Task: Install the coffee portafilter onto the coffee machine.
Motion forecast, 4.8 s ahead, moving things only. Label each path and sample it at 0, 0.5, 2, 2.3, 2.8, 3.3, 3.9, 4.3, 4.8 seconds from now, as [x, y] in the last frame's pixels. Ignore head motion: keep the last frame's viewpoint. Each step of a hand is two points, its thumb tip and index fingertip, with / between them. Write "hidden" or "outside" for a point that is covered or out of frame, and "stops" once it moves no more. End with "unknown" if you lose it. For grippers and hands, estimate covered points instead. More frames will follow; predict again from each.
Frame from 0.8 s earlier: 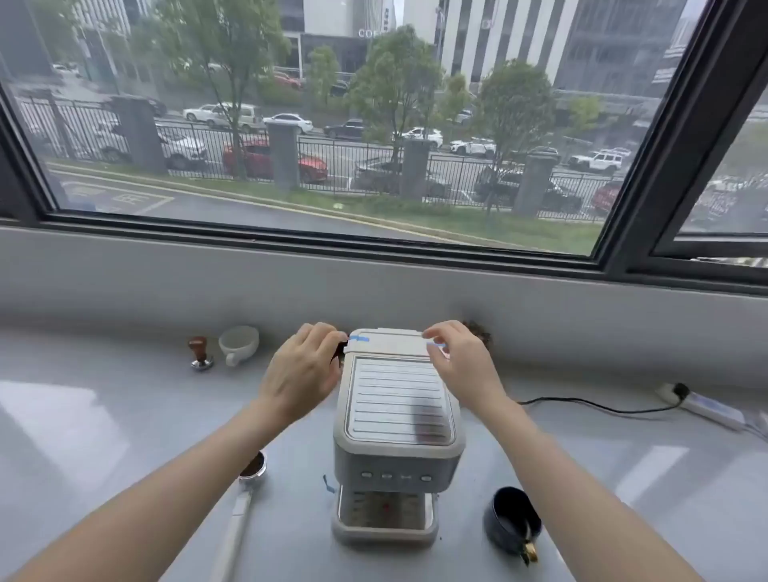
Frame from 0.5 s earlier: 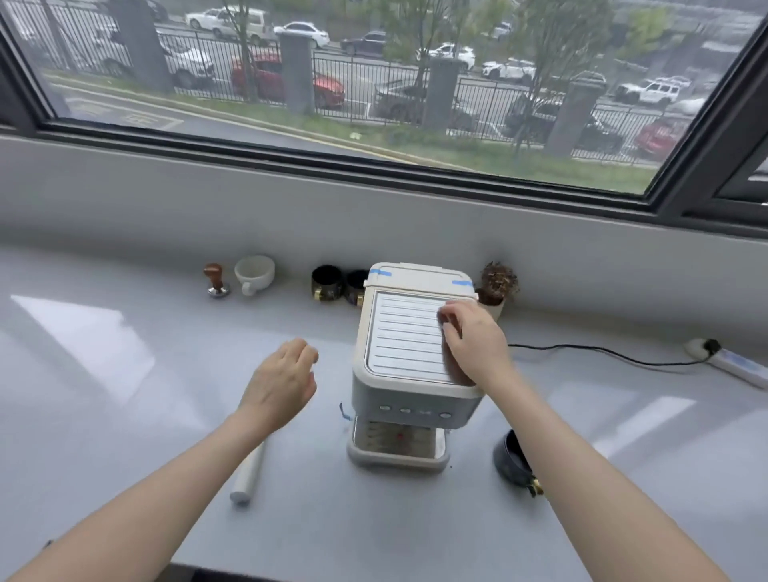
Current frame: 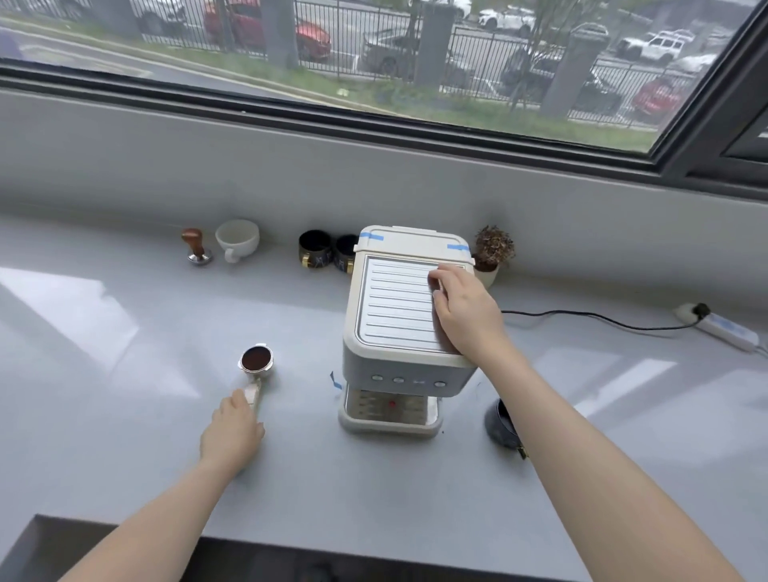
portafilter with cream handle: [251, 395] [274, 397] [345, 389] [356, 404] [388, 414] [400, 405] [404, 406] [403, 409] [400, 411]
left hand: [248, 429]/[236, 412] [259, 430]/[256, 427] [337, 396]/[340, 398] [349, 414]/[357, 408] [389, 431]/[377, 446] [411, 431]/[398, 451] [409, 426]/[409, 454] [410, 433]/[407, 453] [405, 432]/[401, 451]
right hand: [440, 288]/[433, 273] [433, 289]/[436, 271] [439, 287]/[446, 268] [439, 287]/[446, 267] [444, 285]/[452, 263] [445, 288]/[466, 259] [450, 287]/[468, 259] [454, 286]/[467, 261] [457, 288]/[467, 263]

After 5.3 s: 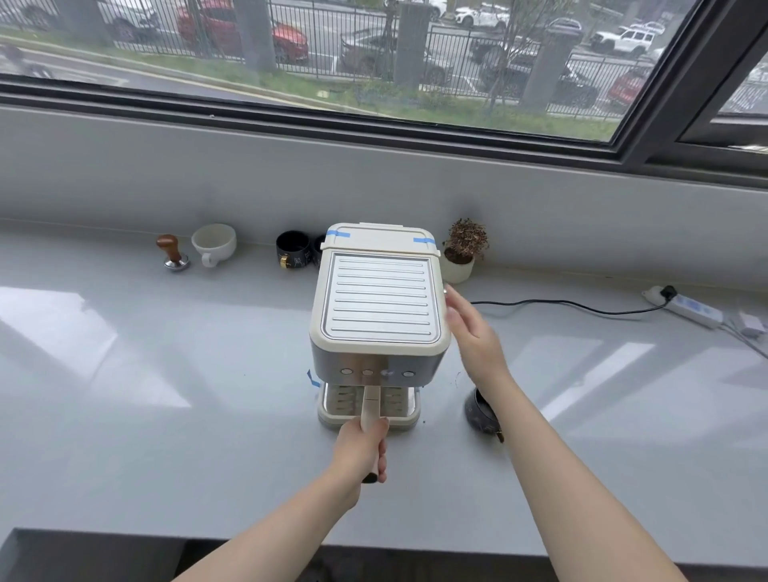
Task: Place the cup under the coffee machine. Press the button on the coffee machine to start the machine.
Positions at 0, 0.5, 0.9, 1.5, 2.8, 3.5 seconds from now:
black cup with gold handle: [481, 413] [494, 406] [417, 402] [375, 398] stops
left hand: [382, 421]/[380, 439] [383, 419]/[381, 439] [383, 420]/[383, 438] [381, 427]/[386, 437] [342, 390]/[342, 331] [342, 386]/[343, 327]
right hand: [447, 312]/[444, 289] [500, 422]/[494, 437] [436, 410]/[435, 428] [391, 388]/[392, 406] [385, 374]/[424, 332] [390, 377]/[427, 333]

